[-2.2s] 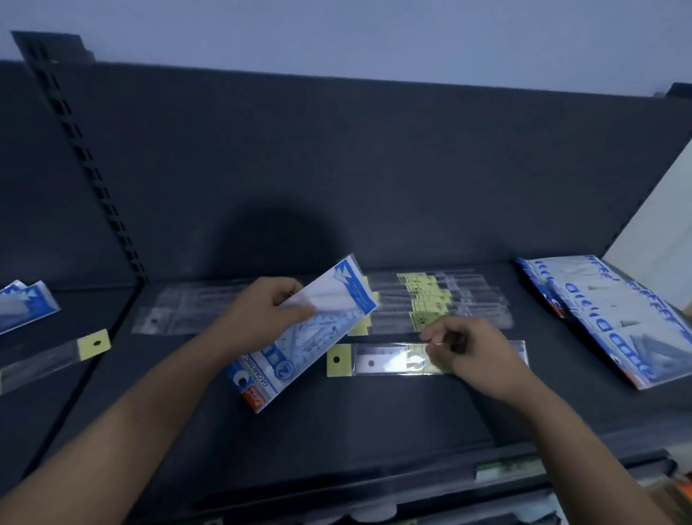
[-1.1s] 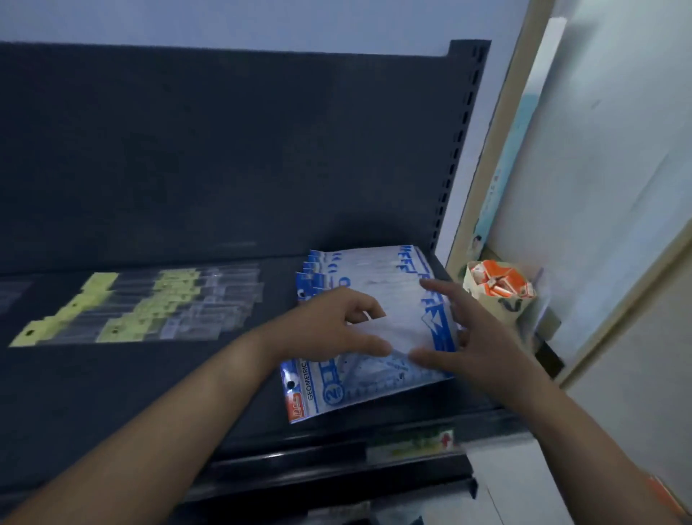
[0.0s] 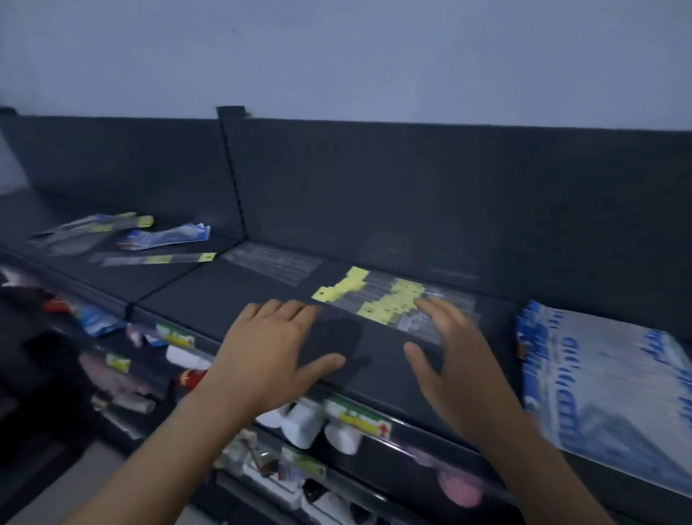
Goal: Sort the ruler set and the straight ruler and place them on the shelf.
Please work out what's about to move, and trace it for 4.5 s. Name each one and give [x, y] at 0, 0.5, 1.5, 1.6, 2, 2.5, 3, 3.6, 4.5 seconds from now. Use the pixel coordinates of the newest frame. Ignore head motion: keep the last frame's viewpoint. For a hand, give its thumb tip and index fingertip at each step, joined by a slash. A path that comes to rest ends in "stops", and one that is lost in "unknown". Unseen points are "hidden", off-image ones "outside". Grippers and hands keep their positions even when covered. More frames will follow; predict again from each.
blue triangle ruler set pack: [168, 236] [168, 236] [170, 241] [172, 242] [164, 235] [173, 222] [250, 248] [309, 237] [340, 338]
yellow-label straight ruler: [158, 259] [158, 259] [146, 262] [145, 261] [148, 259] [170, 266] [304, 315] [355, 316] [401, 297]
left hand: [346, 354]/[326, 298] [26, 279]/[42, 249] [161, 244]/[171, 233] [160, 245]/[172, 234] [150, 241]/[166, 230] [172, 223]/[163, 221] [243, 245]/[241, 245] [303, 234]/[301, 235] [339, 329]/[348, 313]
right hand: [404, 339]/[409, 291] [125, 295]/[140, 266] [147, 265]/[155, 255] [145, 265]/[153, 254] [149, 259]/[148, 249] [173, 267]/[159, 258] [307, 316]/[297, 303] [332, 309]/[352, 303] [406, 283]/[394, 286]

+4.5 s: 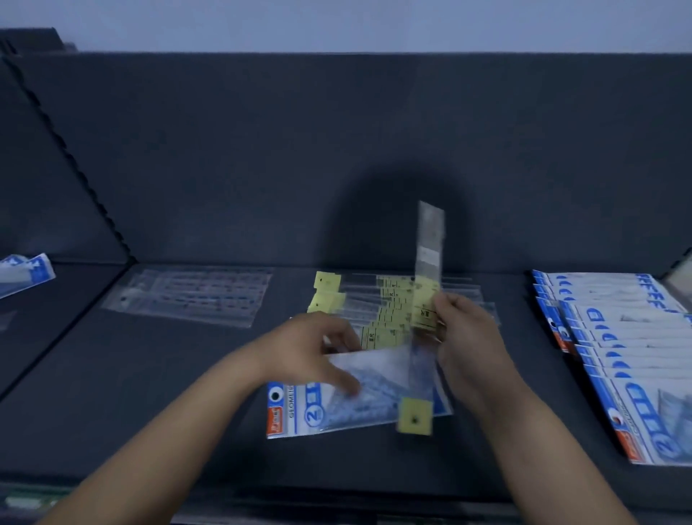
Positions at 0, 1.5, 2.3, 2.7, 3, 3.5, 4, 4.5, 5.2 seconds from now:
blue triangle ruler set pack: [357, 392] [364, 397] [364, 397] [364, 397] [364, 397] [364, 397] [364, 397] [364, 394] [442, 390]
yellow-label straight ruler: [424, 314] [374, 328] [384, 331] [384, 331] [384, 331] [369, 325] [367, 311] stops
left hand: [358, 386]/[358, 355] [333, 323]/[331, 309] [352, 319]/[337, 273] [361, 319]/[335, 265] [360, 321]/[321, 265] [339, 311]/[341, 272] [337, 305]/[340, 273] [364, 426]/[361, 358] [444, 379]/[447, 344]
right hand: [430, 296]/[414, 302] [422, 321]/[435, 309] [417, 304]/[456, 277] [417, 298]/[448, 270] [409, 285]/[435, 264] [412, 286]/[422, 262] [406, 314]/[410, 279] [389, 415]/[396, 371] [516, 398]/[498, 351]

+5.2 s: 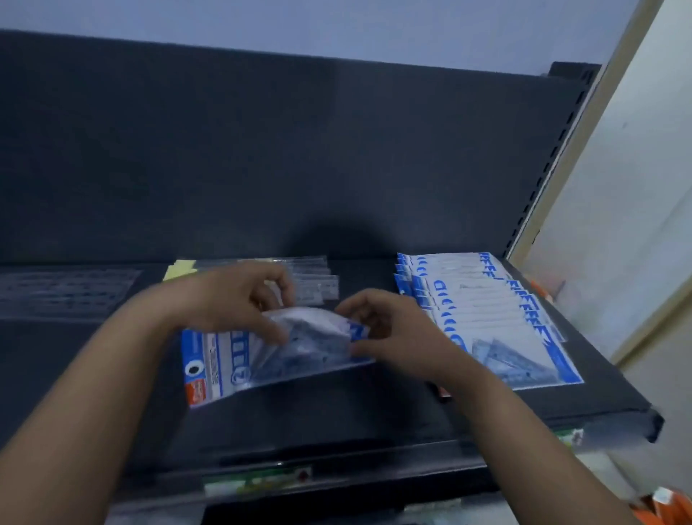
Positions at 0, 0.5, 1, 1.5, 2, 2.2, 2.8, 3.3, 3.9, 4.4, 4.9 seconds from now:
blue triangle ruler set pack: [279, 352] [476, 368] [499, 371] stops
left hand: [285, 343]/[286, 310] [510, 357]/[497, 332] [419, 390]/[359, 331] outside outside outside outside outside outside outside outside
right hand: [353, 355]/[336, 314] [552, 360]/[540, 307] [425, 372]/[404, 314] outside outside outside outside outside outside outside outside

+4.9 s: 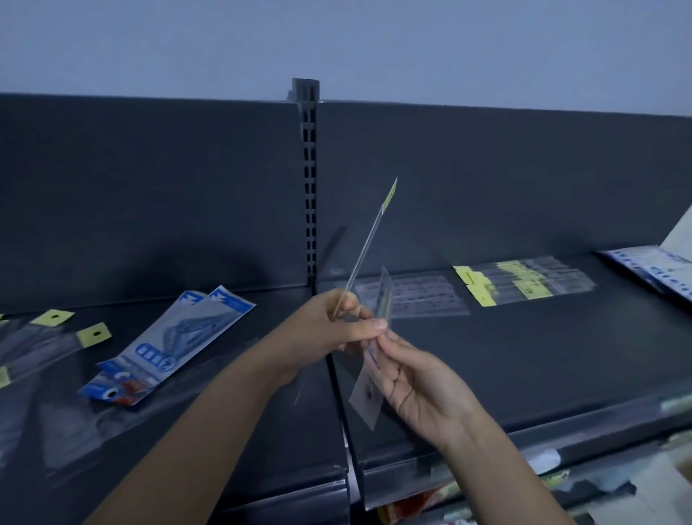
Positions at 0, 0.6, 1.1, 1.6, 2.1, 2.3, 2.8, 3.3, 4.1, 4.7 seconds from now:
yellow-label straight ruler: [355, 276] [400, 264] [406, 286] [513, 275] [626, 251] [637, 260] [558, 284] [582, 290] hidden hidden
clear-sleeved straight ruler: [374, 349] [395, 318] [398, 325] [368, 324] [368, 324] [368, 324] [368, 324] hidden hidden hidden
yellow-label straight ruler: outside outside outside outside outside outside outside outside outside [3, 351]
blue triangle ruler set pack: [178, 344] [178, 344] [178, 344] [178, 344] [178, 344] [178, 344] [178, 344] [178, 344] [178, 344] [191, 337]
left hand: [383, 326]/[362, 314] [389, 314]/[380, 292] [392, 310]/[390, 298] [529, 288]/[516, 286] [593, 260]/[590, 245] [580, 243]/[565, 235] [507, 291]/[486, 279] [488, 305]/[434, 275] outside [31, 351]/[27, 337]
right hand: [374, 340]/[355, 319] [471, 296]/[475, 281] [462, 302]/[462, 295] [560, 272]/[556, 256] [628, 273]/[614, 283] [628, 274]/[628, 278] [568, 283]/[552, 271] [495, 300]/[478, 272] [111, 393]/[107, 372] [148, 321]/[163, 316]

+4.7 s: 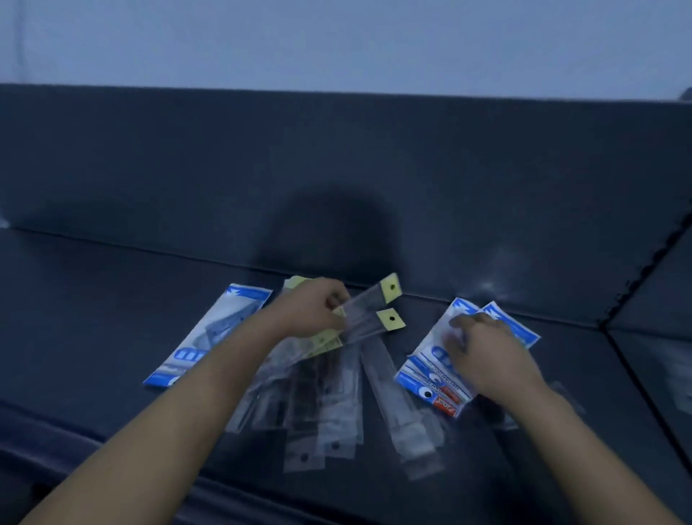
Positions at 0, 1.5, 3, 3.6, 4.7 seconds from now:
yellow-label straight ruler: [330, 316] [516, 370] outside hidden outside
blue triangle ruler set pack: [481, 355] [522, 394] outside outside outside
left hand: [351, 323]/[348, 310] [477, 364]/[469, 343] outside outside outside
right hand: [447, 327]/[449, 322] [594, 407]/[601, 389] outside outside outside

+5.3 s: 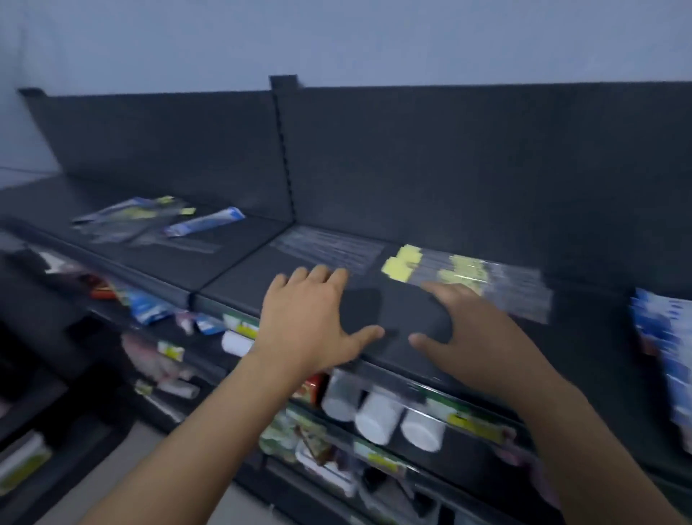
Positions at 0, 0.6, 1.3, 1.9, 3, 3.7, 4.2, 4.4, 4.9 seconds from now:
clear-sleeved straight ruler: hidden hidden hidden hidden [164, 195] [143, 168] [204, 187] [244, 205] [318, 260]
clear-sleeved straight ruler: hidden hidden [156, 234] [156, 234] [156, 234] [162, 212] [195, 234] [248, 246] [311, 268]
left hand: [384, 327]/[347, 265] [123, 251]/[106, 233] [148, 219]/[134, 217] [125, 216]/[132, 215] [150, 196]/[159, 199] [145, 168]/[137, 170] [205, 187]/[208, 186] [243, 204]/[252, 203] [316, 262]/[320, 253]
right hand: [404, 327]/[412, 271] [144, 254]/[152, 227] [177, 220]/[185, 220] [170, 224]/[198, 220] [173, 219]/[201, 214] [176, 202]/[176, 200] [220, 210]/[228, 200] [268, 231]/[283, 219] [345, 268]/[353, 264]

